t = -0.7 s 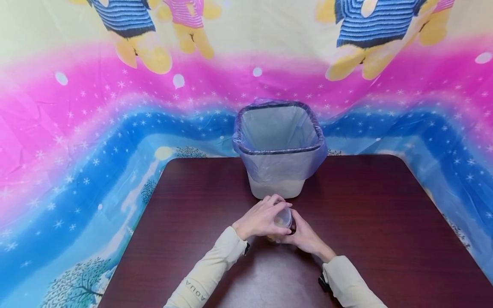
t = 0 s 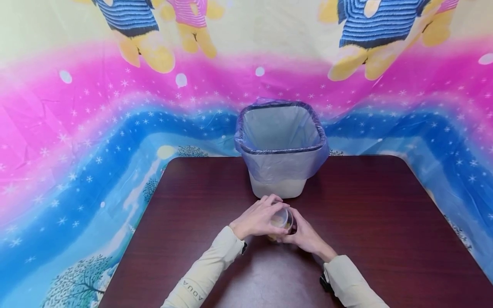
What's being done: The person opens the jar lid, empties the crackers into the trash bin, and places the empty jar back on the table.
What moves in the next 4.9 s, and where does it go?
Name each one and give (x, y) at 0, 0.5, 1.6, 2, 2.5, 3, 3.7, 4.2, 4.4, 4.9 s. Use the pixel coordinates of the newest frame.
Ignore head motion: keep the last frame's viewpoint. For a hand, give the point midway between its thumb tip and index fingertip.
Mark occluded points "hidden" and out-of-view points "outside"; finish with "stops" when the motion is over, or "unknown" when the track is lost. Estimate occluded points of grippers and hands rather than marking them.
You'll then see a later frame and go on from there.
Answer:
round translucent jar lid: (277, 216) (274, 217) (264, 217) (261, 217) (256, 215) (247, 213) (232, 212) (222, 211) (219, 211) (214, 214)
left hand: (290, 220) (287, 222) (277, 221) (274, 220) (269, 219) (260, 216) (246, 213) (235, 212) (233, 214) (227, 216)

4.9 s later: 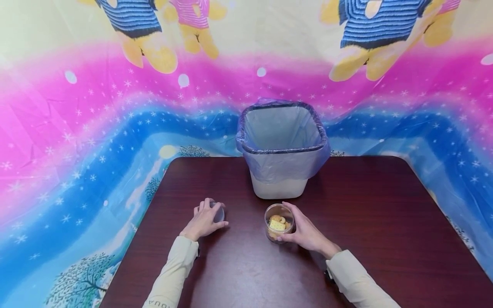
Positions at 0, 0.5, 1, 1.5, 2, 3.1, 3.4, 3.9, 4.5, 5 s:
clear plastic jar: (280, 222) (280, 222) (279, 222) (279, 222) (279, 222) (280, 225) (280, 226) (282, 229) (286, 233) (292, 232)
round translucent jar lid: (215, 213) (211, 216) (208, 217) (208, 218) (208, 218) (208, 222) (208, 222) (208, 222) hidden hidden
pile of crackers: (279, 225) (279, 225) (279, 225) (279, 224) (279, 225) (279, 226) (279, 228) (281, 231) (285, 234) (291, 233)
left hand: (228, 216) (223, 218) (221, 218) (221, 219) (221, 216) (228, 178) (229, 165) (241, 144) (258, 130) (262, 128)
right hand: (282, 221) (283, 221) (283, 221) (283, 221) (283, 223) (284, 226) (285, 228) (285, 231) (289, 233) (296, 232)

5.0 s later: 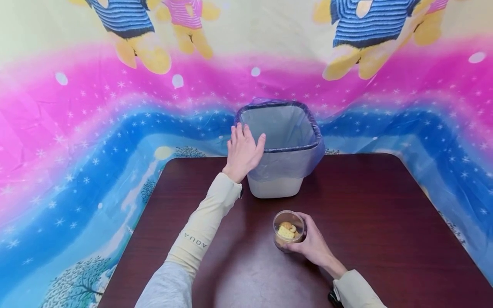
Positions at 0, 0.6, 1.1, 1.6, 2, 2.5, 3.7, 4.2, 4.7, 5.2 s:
clear plastic jar: (288, 230) (288, 230) (288, 230) (288, 230) (290, 223) (302, 214) (335, 174) (347, 159) (359, 146) (359, 131)
pile of crackers: (287, 232) (287, 233) (286, 232) (286, 232) (289, 226) (298, 218) (327, 180) (338, 166) (350, 154) (353, 140)
right hand: (292, 230) (291, 232) (290, 234) (290, 233) (292, 225) (303, 216) (334, 183) (343, 166) (353, 152) (357, 138)

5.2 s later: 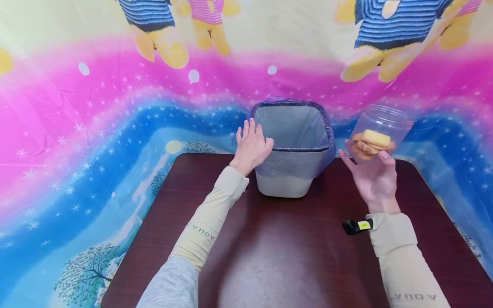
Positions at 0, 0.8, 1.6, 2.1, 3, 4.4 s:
clear plastic jar: (379, 134) (367, 117) (351, 120) (344, 122) (335, 121) (327, 127)
pile of crackers: (372, 144) (366, 127) (356, 128) (350, 128) (333, 128) (324, 130)
right hand: (376, 142) (376, 122) (366, 118) (361, 117) (351, 119) (341, 121)

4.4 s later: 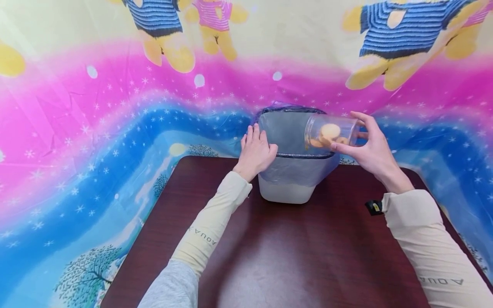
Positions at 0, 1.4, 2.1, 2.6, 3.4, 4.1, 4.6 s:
right hand: (346, 128) (347, 132) (343, 135) (340, 138) (338, 140) (339, 136) (334, 139)

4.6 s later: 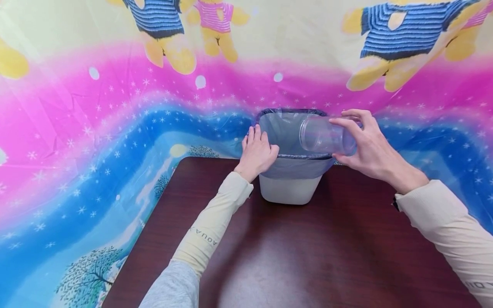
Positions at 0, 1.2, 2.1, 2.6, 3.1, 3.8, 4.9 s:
clear plastic jar: (327, 135) (336, 141) (345, 149) (345, 151) (341, 163) (328, 178) (301, 204)
right hand: (336, 140) (349, 145) (357, 150) (355, 155) (338, 170) (327, 185) (303, 210)

